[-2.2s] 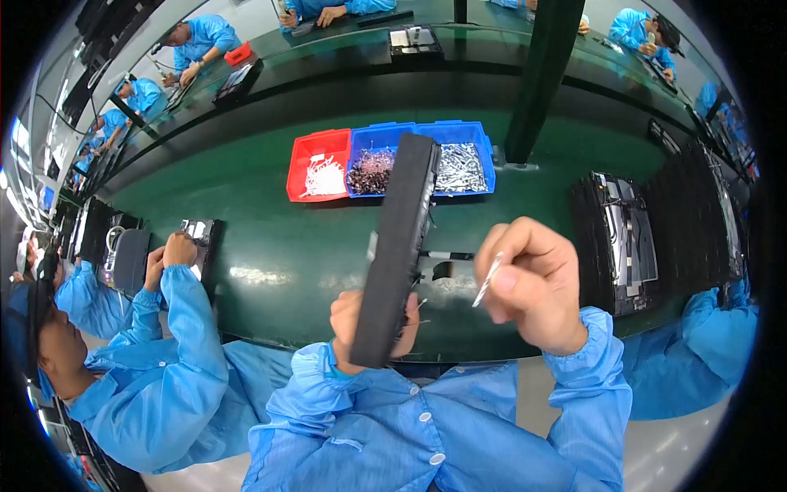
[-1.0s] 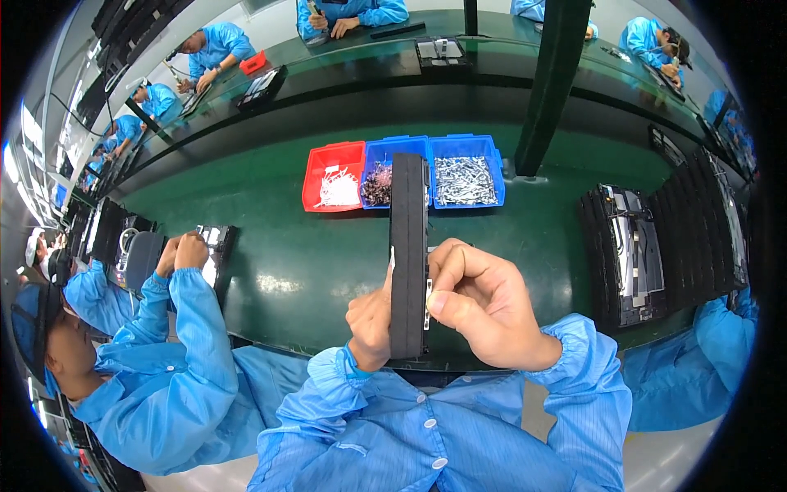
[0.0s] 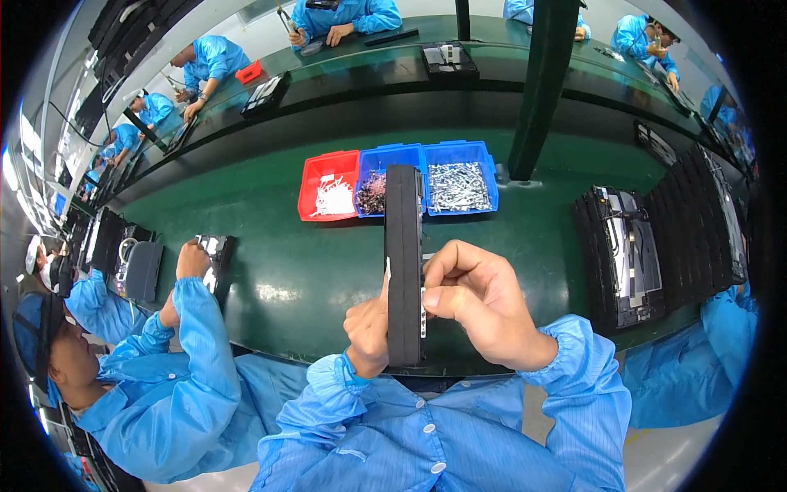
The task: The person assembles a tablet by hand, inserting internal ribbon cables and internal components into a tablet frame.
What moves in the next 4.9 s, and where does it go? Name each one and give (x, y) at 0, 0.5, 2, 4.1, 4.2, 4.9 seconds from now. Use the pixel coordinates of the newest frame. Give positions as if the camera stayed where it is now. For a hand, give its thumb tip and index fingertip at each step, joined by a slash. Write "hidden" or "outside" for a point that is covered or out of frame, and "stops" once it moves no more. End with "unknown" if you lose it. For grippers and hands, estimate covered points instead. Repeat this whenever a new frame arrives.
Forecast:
black tablet frame with ribbon cables: (403, 264) (414, 262) (432, 337) (633, 230) stops
small silver-white strip: (423, 312) (439, 307) hidden hidden hidden hidden
left hand: (415, 309)/(409, 304) (424, 307)/(403, 264) (426, 290)/(438, 282) (441, 356)/(449, 317) (442, 355)/(449, 317) (441, 338)/(445, 309)
right hand: (427, 297)/(429, 290) (437, 329)/(447, 284) (429, 371)/(418, 377) (617, 262)/(665, 227) (620, 262)/(666, 227) (641, 183)/(645, 173)

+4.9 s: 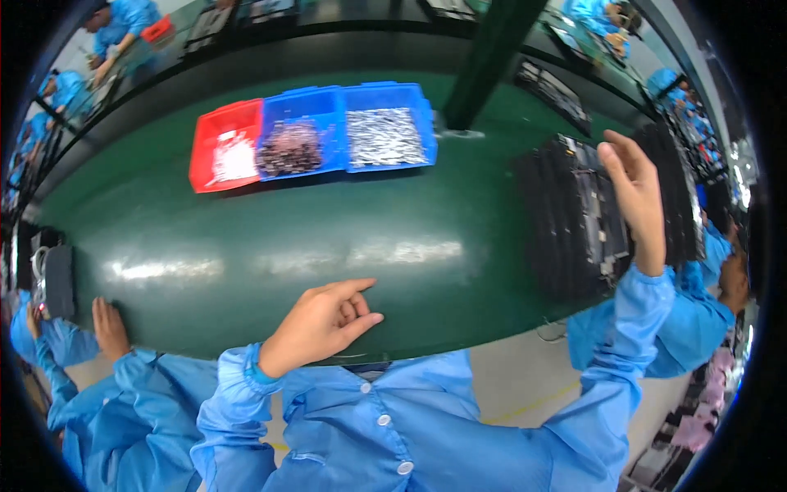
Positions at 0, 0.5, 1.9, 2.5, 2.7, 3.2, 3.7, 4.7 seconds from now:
black tablet frame with ribbon cables: (599, 209) (599, 209) (584, 204) (418, 293) (301, 283) (72, 287) stops
stack of black tablet frames: (572, 219) (572, 219) (561, 212) (423, 300) (303, 291) (87, 285) stops
black tablet frame with ribbon cables: (553, 96) (553, 96) (553, 96) (553, 96) (553, 96) (553, 96) (492, 78) (528, 133)
left hand: (371, 319)/(371, 283) (352, 295)/(354, 278) unknown
right hand: (600, 144)/(600, 132) (575, 116)/(575, 97) (618, 258)/(605, 245) (490, 354)/(496, 315) (363, 379)/(383, 308) (395, 263)/(386, 246) (488, 102)/(526, 102) (555, 161)/(550, 178)

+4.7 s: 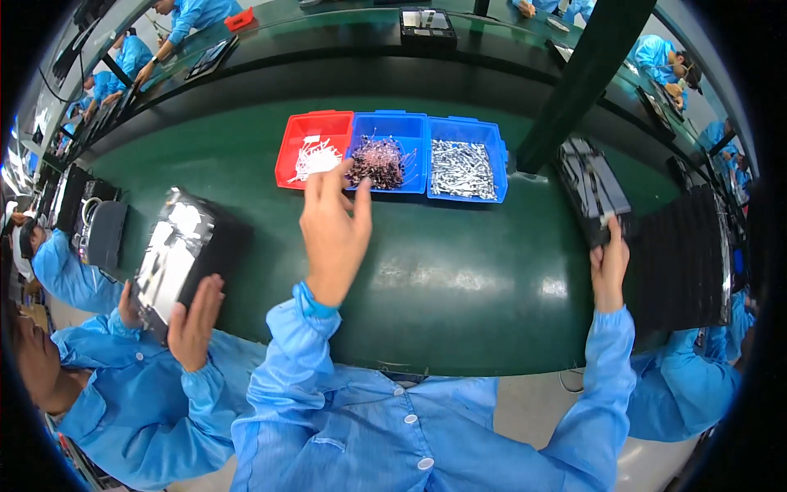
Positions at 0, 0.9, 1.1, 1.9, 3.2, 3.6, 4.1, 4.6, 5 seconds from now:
black tablet frame with ribbon cables: (594, 188) (439, 315) (435, 316) (437, 323) stops
small dark component with pink film: hidden hidden (399, 282) (408, 309) (397, 283) stops
left hand: (366, 186)/(355, 166) (343, 198)/(346, 193) (392, 286)/(394, 277) (403, 317)/(404, 302) (387, 284)/(384, 285) stops
right hand: (613, 219)/(606, 234) (466, 381)/(467, 362) (485, 259)/(490, 236) (414, 331)/(410, 308) (408, 292)/(414, 290) (410, 291)/(409, 284) (410, 290)/(410, 284) (409, 289)/(409, 283) (421, 288)/(425, 286)

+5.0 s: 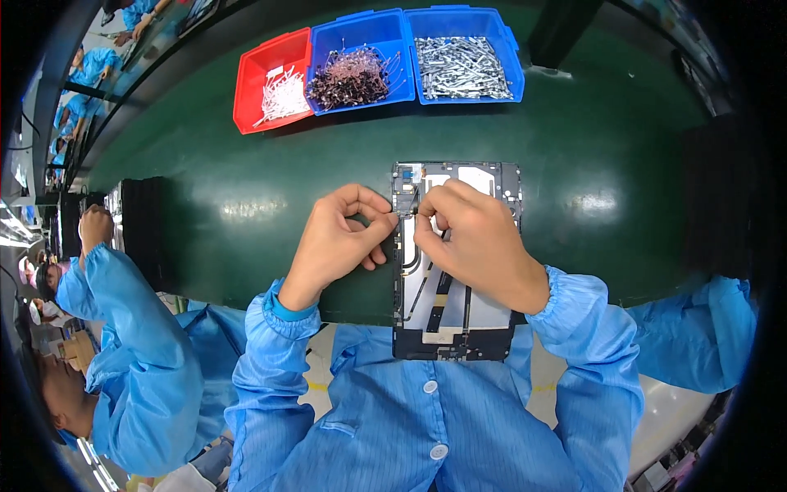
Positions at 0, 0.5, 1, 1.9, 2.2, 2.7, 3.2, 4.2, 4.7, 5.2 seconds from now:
black tablet frame with ribbon cables: (455, 262) (455, 262) (455, 262) (455, 262) (455, 262) (455, 262) (462, 272) (390, 182) (394, 185) (398, 184)
small silver-white strip: hidden hidden hidden (411, 203) (413, 211) (459, 175) (481, 224) (409, 327) (416, 328) (425, 329)
left hand: (390, 221)/(385, 216) (398, 218)/(390, 214) (394, 214)/(390, 210) (394, 191)/(399, 192) (395, 205)/(398, 208) (258, 106)/(260, 105) (431, 275)/(420, 246) (416, 243)/(388, 236) (423, 242)/(390, 233) (420, 241)/(385, 220)
right hand: (428, 223)/(433, 219) (467, 80)/(467, 77) (464, 77)/(465, 74) (432, 218)/(431, 205) (429, 216)/(431, 207) (468, 186)/(467, 180) (487, 226)/(491, 227) (415, 328)/(419, 315) (421, 332)/(433, 325) (430, 329)/(451, 328)

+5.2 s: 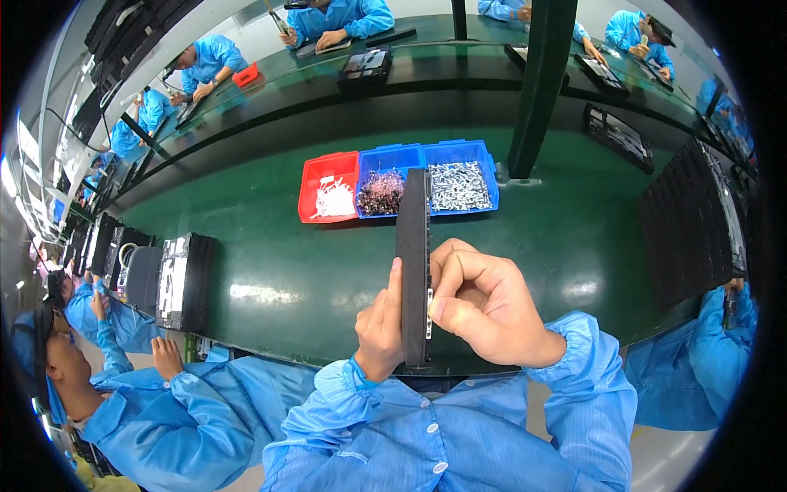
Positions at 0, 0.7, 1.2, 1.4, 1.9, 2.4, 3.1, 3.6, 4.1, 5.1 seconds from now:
black tablet frame with ribbon cables: (413, 267) (422, 264) (390, 253) (455, 285) (615, 268) (602, 255) stops
black tablet frame with ribbon cables: (619, 137) (619, 137) (619, 137) (619, 137) (619, 137) (619, 137) (567, 121) (579, 144) (563, 308) (469, 322)
left hand: (427, 306)/(404, 289) (420, 303)/(407, 274) (408, 303)/(395, 279) (439, 299)/(439, 282) (464, 310)/(451, 285) (445, 311)/(445, 297) (436, 306)/(439, 296) (352, 204)/(348, 195) (349, 210)/(344, 209) (449, 318)/(450, 309)
right hand: (432, 313)/(442, 313) (442, 299)/(448, 280) (519, 277)/(527, 244) (537, 327)/(524, 308) (651, 303)/(642, 303) (621, 169)/(632, 171) (591, 129)/(596, 138) (632, 163)/(633, 178) (614, 377)/(622, 344) (476, 262)/(476, 244)

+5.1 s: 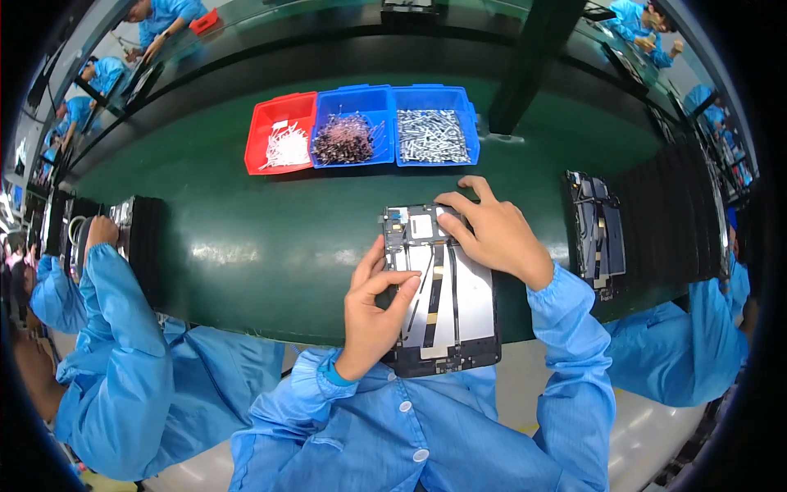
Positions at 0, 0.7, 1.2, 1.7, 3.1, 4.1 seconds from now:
small dark component with pink film: (418, 274) (411, 252) (402, 261) (408, 267) (396, 261) (393, 263)
left hand: (417, 283)/(417, 273) (402, 275)/(400, 259) (397, 277)/(394, 260) (401, 275)/(403, 261) (387, 261)/(383, 260) (383, 265)/(380, 260)
right hand: (448, 221)/(448, 201) (416, 270)/(410, 260) (414, 264)/(410, 255) (415, 276)/(417, 268) (410, 270)/(414, 265) (410, 270)/(409, 263)

